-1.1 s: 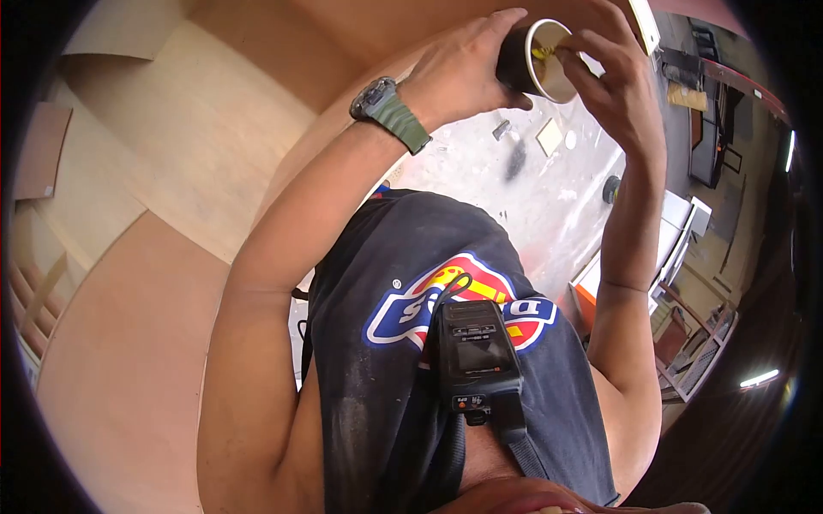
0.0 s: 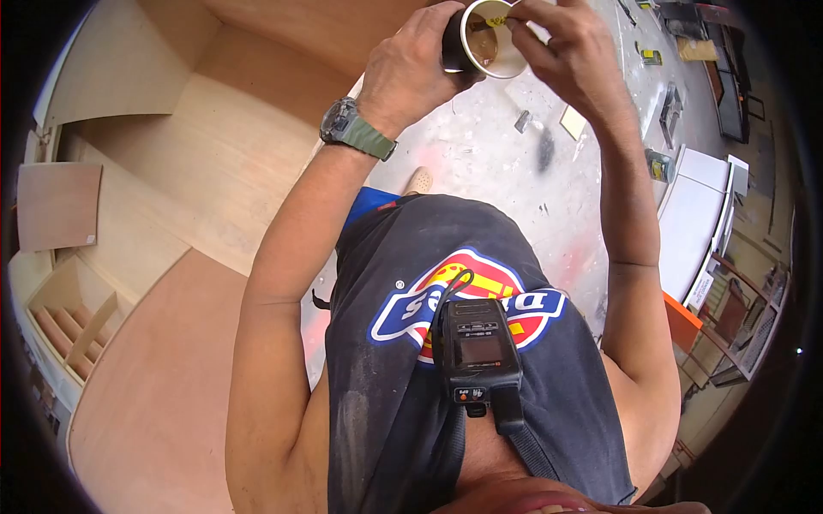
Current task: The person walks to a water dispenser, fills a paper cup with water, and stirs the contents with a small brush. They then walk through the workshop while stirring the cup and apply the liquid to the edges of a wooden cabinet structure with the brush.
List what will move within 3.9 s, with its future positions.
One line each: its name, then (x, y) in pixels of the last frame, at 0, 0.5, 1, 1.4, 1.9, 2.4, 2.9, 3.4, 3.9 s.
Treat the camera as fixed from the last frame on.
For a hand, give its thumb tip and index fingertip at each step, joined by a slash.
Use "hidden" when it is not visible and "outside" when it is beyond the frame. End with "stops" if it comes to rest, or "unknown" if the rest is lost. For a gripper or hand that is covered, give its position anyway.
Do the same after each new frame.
black paper cup with white interior: (486, 40) (483, 39) (462, 25) (459, 18) (471, 30) (453, 36) (459, 27) (461, 14) (457, 14)
small yellow-handled brush: (498, 22) (486, 54) (477, 14) (483, 2) (481, 19) (482, 25) (483, 31) (517, 4) (522, 5)
left hand: (480, 64)/(464, 1) (476, 63)/(459, 1) (463, 55)/outside (471, 62)/(432, 7) (474, 70)/(447, 6) (474, 80)/(447, 14) (464, 73)/(431, 12) (473, 58)/outside (466, 62)/outside
right hand: (519, 27)/(515, 18) (513, 46)/(509, 40) (511, 12)/(508, 6) outside (488, 23)/(499, 13) (466, 51)/(467, 41) (515, 32)/(519, 30) (575, 14)/(564, 1) (581, 16)/(575, 11)

